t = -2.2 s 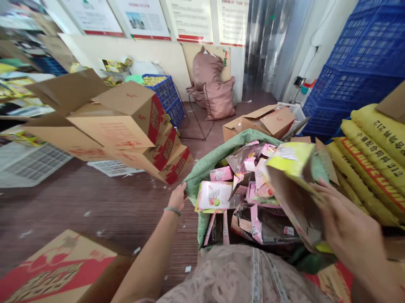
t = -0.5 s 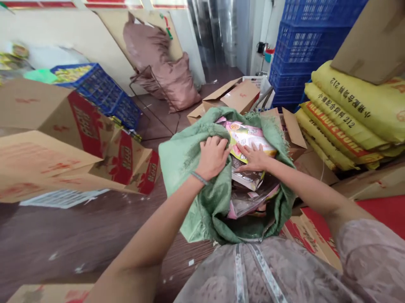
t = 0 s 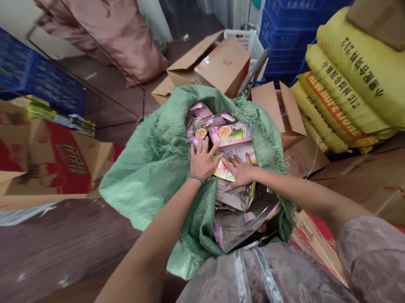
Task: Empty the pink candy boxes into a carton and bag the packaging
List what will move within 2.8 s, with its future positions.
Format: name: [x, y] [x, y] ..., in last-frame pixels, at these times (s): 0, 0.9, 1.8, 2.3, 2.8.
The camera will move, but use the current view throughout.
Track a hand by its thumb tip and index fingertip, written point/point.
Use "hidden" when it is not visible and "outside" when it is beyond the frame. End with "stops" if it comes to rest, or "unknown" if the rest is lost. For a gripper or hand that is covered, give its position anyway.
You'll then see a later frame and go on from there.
green woven sack: [199, 177] [203, 168] [204, 173] [225, 198] [225, 200]
pink empty candy box: [240, 226] [240, 226] [254, 196] [261, 183] [247, 180]
left hand: [222, 154]/[218, 140] [230, 158]/[227, 152] [222, 158]/[219, 142] [246, 214]/[259, 184] [251, 204]/[262, 176]
right hand: [225, 190]/[221, 159] [229, 180]/[233, 159] unknown

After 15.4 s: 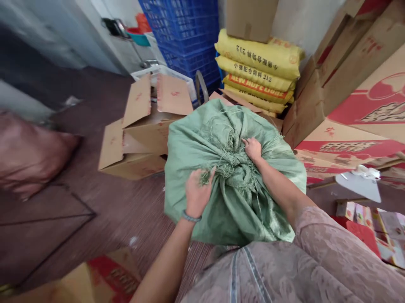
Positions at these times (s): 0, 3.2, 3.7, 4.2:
green woven sack: [234, 173] [245, 149] [265, 129] [264, 133]
right hand: [243, 139]/[244, 145] [241, 141]/[246, 141] [262, 112]/[265, 122] [265, 107]/[268, 116]

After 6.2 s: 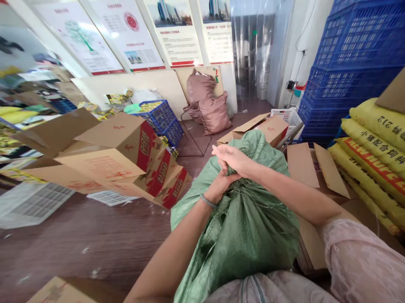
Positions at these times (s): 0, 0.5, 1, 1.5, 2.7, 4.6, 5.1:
green woven sack: [237, 210] [240, 209] [240, 205] [242, 201] [235, 199] [230, 212] [229, 208]
left hand: [245, 175]/[241, 169] [239, 166]/[239, 172] [236, 186]/[227, 180] [231, 173]/[236, 170] [223, 172]/[227, 171] [236, 183]/[236, 188] [234, 187]/[233, 187]

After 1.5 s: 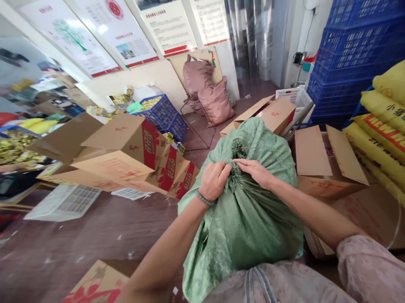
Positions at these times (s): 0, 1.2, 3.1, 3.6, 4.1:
green woven sack: [242, 202] [234, 201] [229, 215] [228, 210] [225, 213]
left hand: [227, 172]/[233, 168] [219, 172]/[222, 171] [233, 183]/[236, 188] [233, 187]/[232, 186] [233, 193]/[230, 206]
right hand: [235, 167]/[228, 167] [230, 165]/[223, 162] [224, 174]/[235, 173] [232, 160]/[240, 163] [226, 182]/[248, 176]

